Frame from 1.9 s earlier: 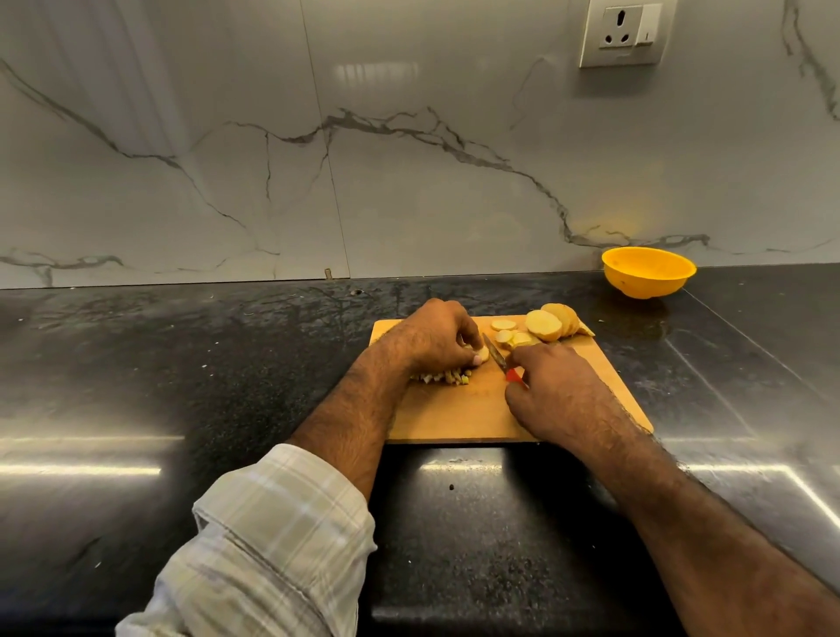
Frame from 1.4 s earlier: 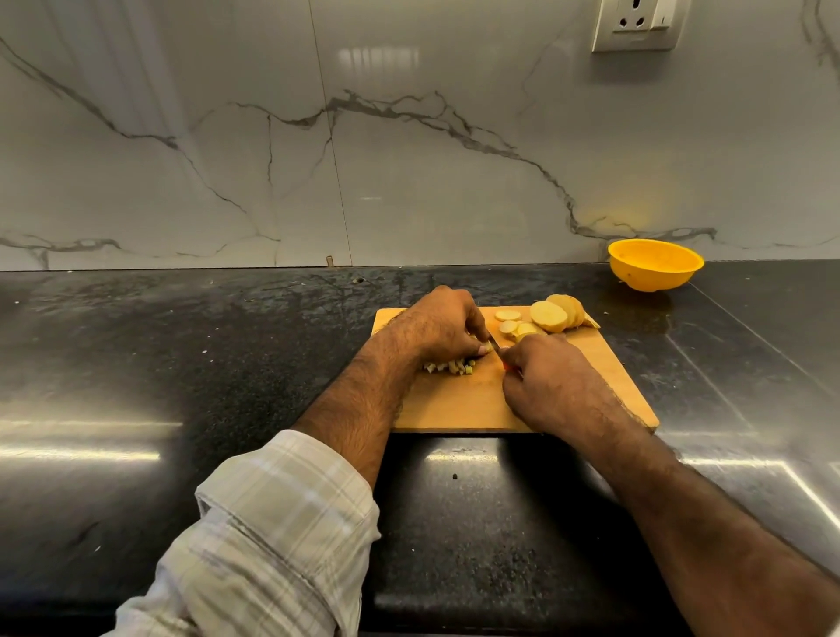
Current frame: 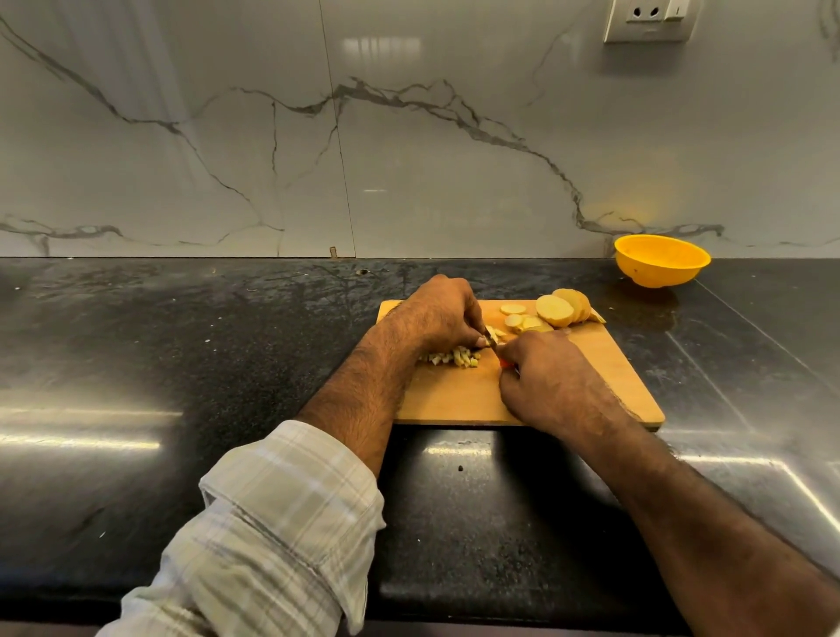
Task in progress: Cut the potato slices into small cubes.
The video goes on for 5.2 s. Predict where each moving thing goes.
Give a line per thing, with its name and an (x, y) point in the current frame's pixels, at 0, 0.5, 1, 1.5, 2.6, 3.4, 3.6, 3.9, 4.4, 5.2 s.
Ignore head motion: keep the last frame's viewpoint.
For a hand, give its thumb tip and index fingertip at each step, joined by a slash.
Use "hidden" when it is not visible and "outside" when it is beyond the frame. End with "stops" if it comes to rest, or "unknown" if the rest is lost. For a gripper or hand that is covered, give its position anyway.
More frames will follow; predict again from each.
small knife with red handle: (503, 359) (500, 356) (492, 357) (526, 348) (535, 355) (531, 355) (527, 359) (525, 358) (532, 355) (527, 350)
left hand: (482, 342)/(481, 334) (477, 338)/(479, 332) (473, 335)/(473, 333) (474, 336)/(493, 316) (492, 337)/(507, 337) (485, 332)/(507, 331) (479, 331)/(499, 325) (475, 341)/(494, 332) (505, 341)/(494, 322) (494, 340)/(491, 325)
right hand: (504, 368)/(500, 358) (497, 359)/(492, 348) (492, 367)/(489, 348) (526, 356)/(523, 328) (532, 365)/(530, 340) (531, 363)/(528, 341) (525, 368)/(521, 343) (522, 369)/(518, 341) (530, 365)/(526, 336) (524, 360)/(520, 332)

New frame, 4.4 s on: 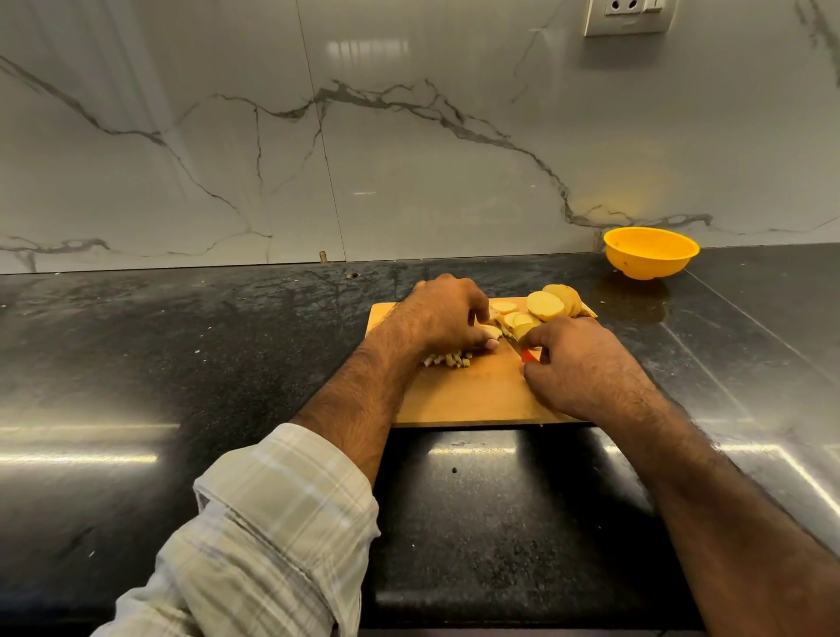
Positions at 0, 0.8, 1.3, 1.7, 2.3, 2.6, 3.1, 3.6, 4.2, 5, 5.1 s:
small knife with red handle: (524, 352) (518, 348) (506, 355) (505, 357) (498, 359) (492, 359) (492, 365) (507, 353) (491, 350) (512, 352) (507, 351)
stack of potato slices: (488, 332) (486, 334) (485, 337) (484, 336) (484, 334) (485, 334) (481, 335) (468, 337) hidden hidden hidden
small thin potato slice: hidden hidden hidden hidden hidden hidden (468, 318) (468, 318) (468, 318) (482, 333) (481, 335)
left hand: (497, 339)/(485, 321) (486, 339)/(483, 323) (477, 336)/(480, 327) (472, 338)/(477, 328) (469, 338)/(472, 332) (470, 342)/(473, 339) (457, 323)/(449, 318) (451, 300)/(449, 299) (445, 269)/(446, 278) (476, 335)/(481, 332) (477, 337)/(480, 334)
right hand: (522, 362)/(517, 333) (515, 358)/(511, 330) (508, 369)/(506, 348) (507, 365)/(500, 343) (502, 368)/(495, 354) (490, 368)/(488, 351) (496, 376)/(491, 363) (512, 356)/(504, 334) (493, 353)/(488, 329) (510, 360)/(508, 333) (506, 359)/(502, 335)

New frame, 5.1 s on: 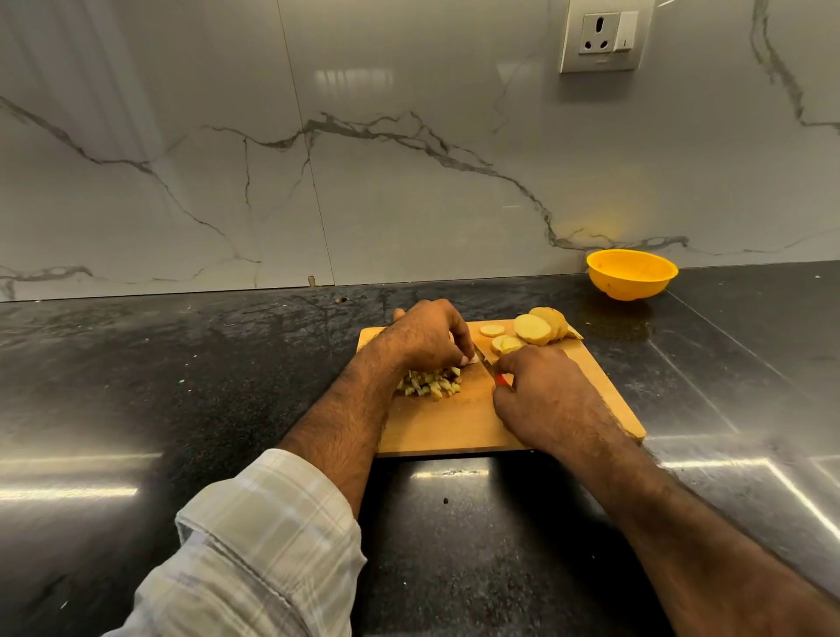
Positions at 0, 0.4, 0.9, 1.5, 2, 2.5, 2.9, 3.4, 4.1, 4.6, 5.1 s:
small knife with red handle: (496, 376) (495, 385) (492, 385) (490, 383) (503, 374) (514, 379) (509, 381) (495, 373) (490, 378) (514, 380) (466, 374)
left hand: (466, 361)/(469, 358) (468, 355)/(464, 353) (459, 354)/(460, 352) (454, 355)/(456, 353) (458, 354)/(457, 353) (458, 346)/(462, 344) (468, 351)/(458, 349) (472, 354)/(464, 353) (460, 351)/(460, 353) (458, 343)/(457, 346) (422, 298)/(423, 307)
right hand: (495, 384)/(491, 359) (497, 394)/(491, 373) (493, 396)/(489, 374) (491, 393)/(485, 368) (509, 381)/(498, 364) (512, 383)/(510, 358) (508, 384)/(504, 364) (495, 378)/(490, 356) (491, 385)/(484, 361) (515, 389)/(506, 366) (465, 377)/(464, 357)

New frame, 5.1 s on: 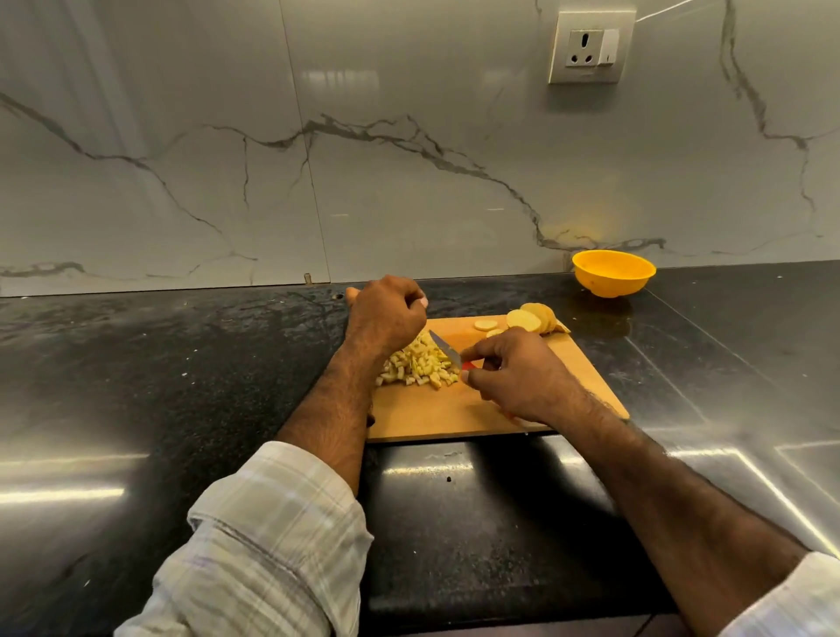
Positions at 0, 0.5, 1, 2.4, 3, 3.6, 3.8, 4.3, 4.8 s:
small knife with red handle: (463, 364) (522, 334) (528, 331) (514, 357) (508, 362) (504, 362) (502, 362) (499, 368) (496, 371)
round potato slice: (486, 324) (486, 324) (488, 325) (477, 350) stops
left hand: (420, 294)/(421, 302) (459, 312)/(456, 310) (483, 328)/(484, 321) (476, 342)/(478, 336) (492, 347)/(482, 335) (474, 350)/(476, 344) (478, 349)/(485, 344) (475, 350)/(485, 345) (471, 351)/(480, 347)
right hand: (463, 366)/(462, 349) (515, 337)/(521, 323) (524, 334)/(532, 317) (517, 365)/(526, 350) (509, 370)/(519, 358) (504, 371)/(504, 351) (502, 375)/(502, 351) (494, 382)/(492, 356) (494, 383)/(489, 359)

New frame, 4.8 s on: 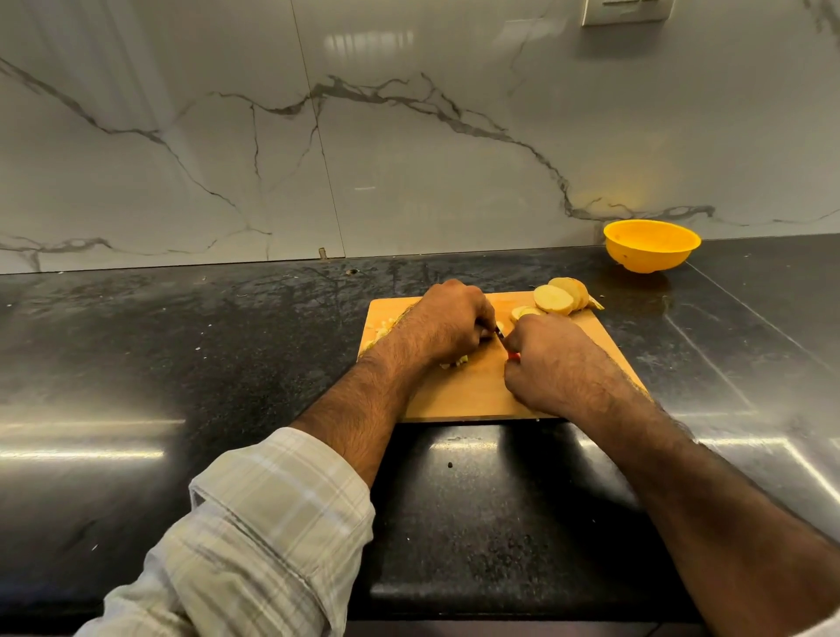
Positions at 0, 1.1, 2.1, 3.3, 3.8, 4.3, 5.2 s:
small knife with red handle: (509, 352) (502, 350) (520, 332) (527, 340) (513, 343) (518, 340) (513, 345)
left hand: (484, 331)/(494, 326) (479, 328)/(482, 325) (489, 327)/(477, 319) (495, 320)/(486, 304) (478, 326)/(483, 303) (485, 332)/(490, 307) (481, 327)/(481, 306)
right hand: (505, 366)/(502, 340) (497, 359)/(495, 338) (516, 336)/(516, 314) (526, 347)/(527, 323) (510, 351)/(511, 327) (513, 347)/(514, 324) (510, 358)/(506, 332)

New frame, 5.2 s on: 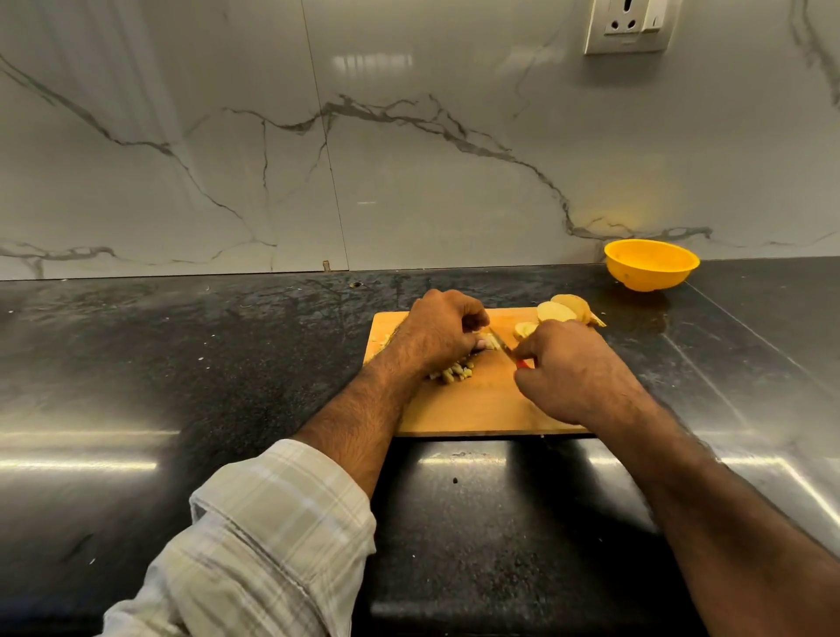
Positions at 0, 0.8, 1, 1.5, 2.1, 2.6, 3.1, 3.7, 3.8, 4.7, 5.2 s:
small knife with red handle: (517, 361) (509, 361) (500, 358) (504, 366) (492, 360) (518, 355) (474, 362) (481, 341) (482, 337) (521, 313) (589, 295)
round potato slice: (488, 340) (483, 341) (487, 340) (488, 343) (483, 341) (486, 342) (451, 353) hidden hidden hidden hidden
left hand: (485, 342)/(485, 322) (476, 343)/(481, 331) (477, 344)/(479, 335) (475, 345)/(480, 338) (470, 337)/(475, 332) (460, 317)/(464, 314) (448, 311)/(450, 309) (449, 298)/(439, 300) (467, 306)/(446, 304) (439, 305)/(432, 309) (568, 354)/(535, 336)
right hand: (515, 374)/(510, 348) (513, 370)/(504, 348) (495, 366)/(493, 344) (506, 374)/(500, 353) (488, 367)/(486, 348) (519, 359)/(518, 340) (465, 358)/(472, 337) (480, 338)/(482, 325) (481, 333)/(483, 322) (528, 315)/(527, 311) (600, 291)/(598, 294)

